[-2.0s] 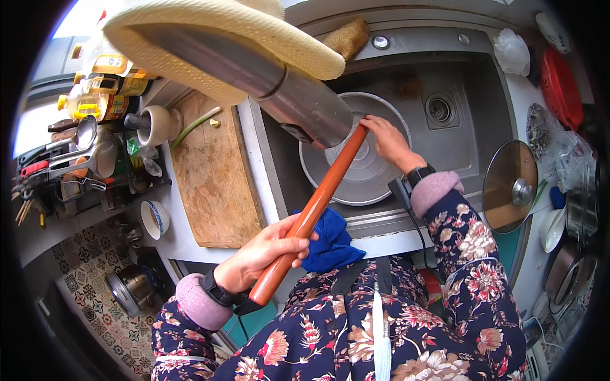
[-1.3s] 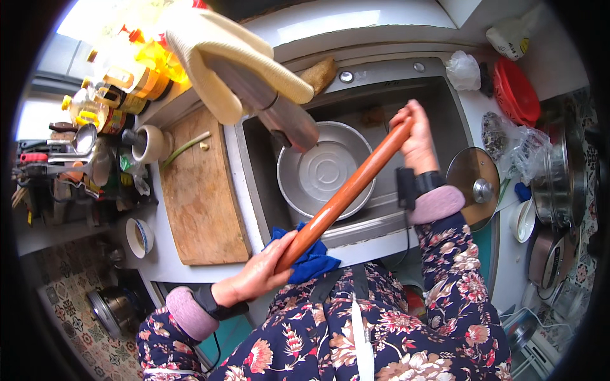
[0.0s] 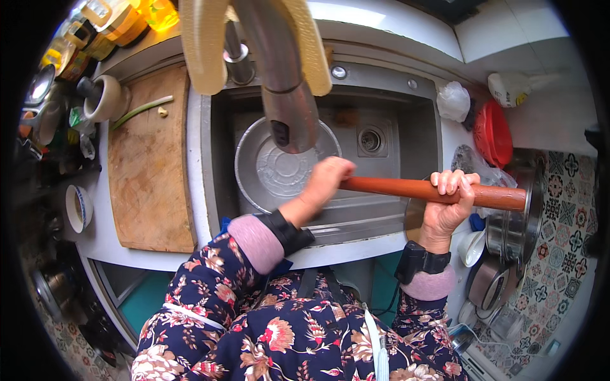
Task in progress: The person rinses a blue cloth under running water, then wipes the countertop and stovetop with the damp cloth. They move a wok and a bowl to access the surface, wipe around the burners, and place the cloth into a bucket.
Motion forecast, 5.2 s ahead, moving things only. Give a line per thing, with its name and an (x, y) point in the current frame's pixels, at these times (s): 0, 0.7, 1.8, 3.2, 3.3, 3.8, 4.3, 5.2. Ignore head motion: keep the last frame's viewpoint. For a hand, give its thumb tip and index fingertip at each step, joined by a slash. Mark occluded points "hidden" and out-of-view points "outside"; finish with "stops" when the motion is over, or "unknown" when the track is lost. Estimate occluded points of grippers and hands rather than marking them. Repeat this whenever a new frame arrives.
reddish wooden rolling pin: (429, 190) (432, 195) (428, 198) (383, 172) (388, 171) (432, 206) (335, 182) hidden
left hand: (343, 164)/(351, 169) (282, 150)/(281, 149) (291, 163)/(291, 171) (379, 174)/(381, 152) (361, 168)/(362, 156) (299, 147)/(297, 144) (325, 204)/(340, 188) unknown
right hand: (463, 179)/(466, 184) (515, 208)/(512, 214) (474, 193)/(475, 202) (443, 148)/(446, 159) (460, 154)/(461, 164) (521, 244)/(512, 254) (460, 181)/(452, 196) (215, 132)/(208, 152)

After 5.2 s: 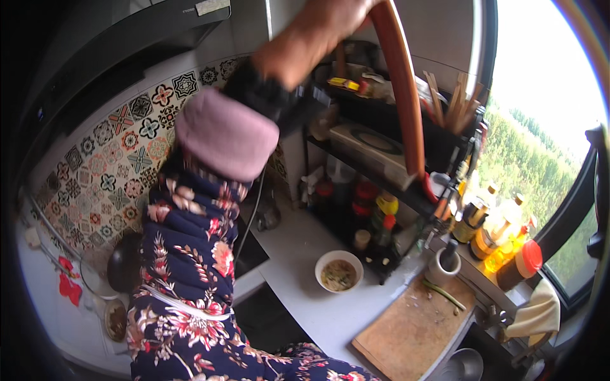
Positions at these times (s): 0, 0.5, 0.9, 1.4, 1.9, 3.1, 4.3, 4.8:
reddish wooden rolling pin: (400, 67) (322, 26) (329, 27) (333, 28) hidden hidden hidden hidden
blue cloth: outside outside outside outside outside outside outside (448, 371)
left hand: outside outside (334, 16)/(321, 11) (340, 34)/(320, 25) (380, 132)/(380, 138) outside outside outside/(459, 370)
right hand: (499, 347)/(491, 352) (482, 322)/(473, 328) (476, 327)/(468, 331) (471, 342)/(463, 346) (463, 380)/outside outside outside outside/(463, 380)

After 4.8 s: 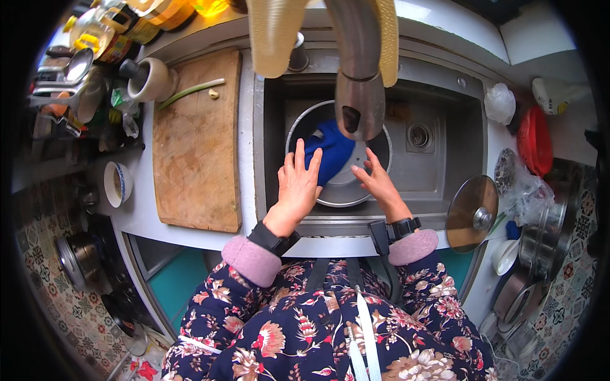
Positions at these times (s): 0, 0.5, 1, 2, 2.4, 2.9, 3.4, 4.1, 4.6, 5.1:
blue cloth: (329, 150) (339, 158) (339, 168) (335, 162) (342, 176) (342, 168) (328, 186) (333, 167) (338, 167) (312, 174)
left hand: (317, 188)/(320, 153) (326, 173)/(334, 167) (330, 145)/(327, 124) (331, 159)/(327, 149) (328, 169)/(327, 171) (310, 151)/(307, 149) (312, 175)/(311, 172) (320, 156)/(324, 155) (328, 147)/(338, 152) (312, 145)/(329, 157)
right hand: (354, 165)/(366, 152) (383, 198)/(378, 194) (360, 170)/(360, 160) (357, 151)/(358, 144) (355, 172)/(351, 159) (360, 159)/(366, 152) (341, 174)/(343, 184) (347, 157)/(343, 155) (347, 145)/(353, 142) (321, 162)/(327, 156)

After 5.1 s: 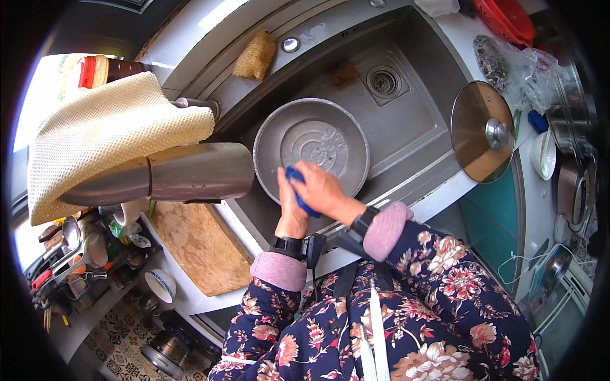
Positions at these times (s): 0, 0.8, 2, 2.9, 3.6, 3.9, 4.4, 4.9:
blue cloth: (300, 190) (292, 189) (297, 190) (311, 175) (300, 201) (297, 199) (297, 173) (292, 188)
left hand: (281, 167)/(305, 166) (290, 170)/(306, 170) (289, 168)/(303, 165) (292, 170)/(306, 164) (288, 174)/(303, 172) (284, 169)/(300, 167) (262, 170)/(274, 162) (279, 171)/(289, 166)
right hand: (295, 179)/(299, 170) (288, 186)/(294, 179) (287, 178)/(292, 168) (311, 138)/(318, 129) (292, 177)/(298, 175) (291, 177)/(298, 170) (321, 163)/(316, 161) (291, 200)/(293, 183)

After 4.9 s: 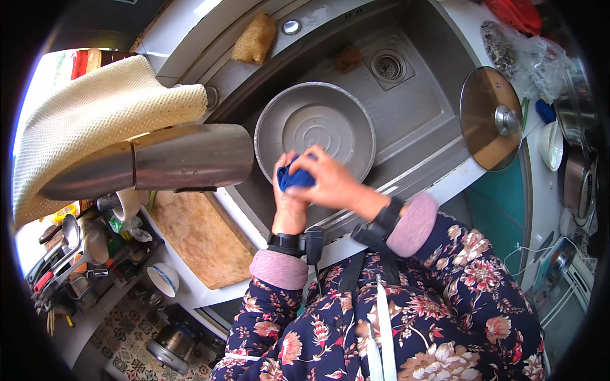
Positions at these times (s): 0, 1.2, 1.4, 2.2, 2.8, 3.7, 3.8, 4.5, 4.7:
blue cloth: (295, 175) (322, 185) (318, 177) (315, 185) (373, 183) (422, 176) (424, 176) (407, 173) (403, 174)
left hand: (281, 158)/(292, 153) (337, 188)/(331, 187) (327, 169)/(325, 174) (291, 164)/(305, 167) (338, 182)/(341, 182) (311, 152)/(310, 149) (309, 151)/(310, 150) (229, 119)/(221, 113) (219, 128)/(220, 117)
right hand: (294, 187)/(296, 170) (312, 167)/(309, 175) (311, 160)/(304, 169) (320, 180)/(319, 174) (401, 160)/(382, 156) (459, 170)/(431, 151) (459, 168)/(431, 151) (435, 162)/(406, 146) (429, 162)/(400, 146)

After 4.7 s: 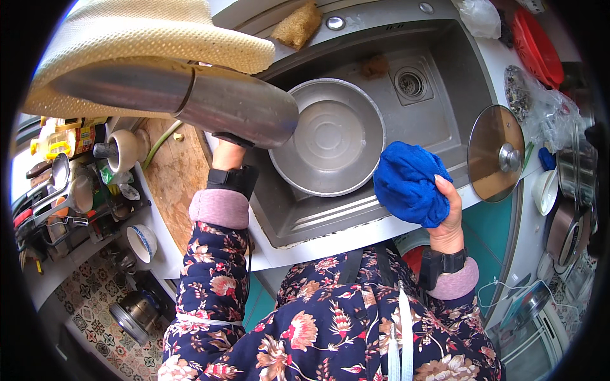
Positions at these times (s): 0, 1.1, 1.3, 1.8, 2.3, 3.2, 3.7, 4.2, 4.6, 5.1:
blue cloth: (412, 183) (334, 142) (336, 143) (331, 152) (329, 148) (331, 138) (328, 137) (313, 151) (324, 150) (325, 144)
left hand: (240, 100)/(243, 90) (198, 80)/(203, 79) (303, 142)/(306, 140) (312, 137)/(327, 133) (295, 135)/(293, 126) (283, 140)/(281, 137) (309, 156)/(295, 142) (293, 131)/(312, 136) (307, 142)/(319, 142) (311, 140)/(296, 140)
right hand: (438, 176)/(413, 158) (342, 123)/(330, 122) (339, 130)/(334, 125) (333, 167)/(335, 153) (338, 143)/(342, 130) (324, 151)/(328, 133) (353, 153)/(367, 133) (300, 142)/(301, 142) (323, 120)/(332, 121) (335, 141)/(352, 122)

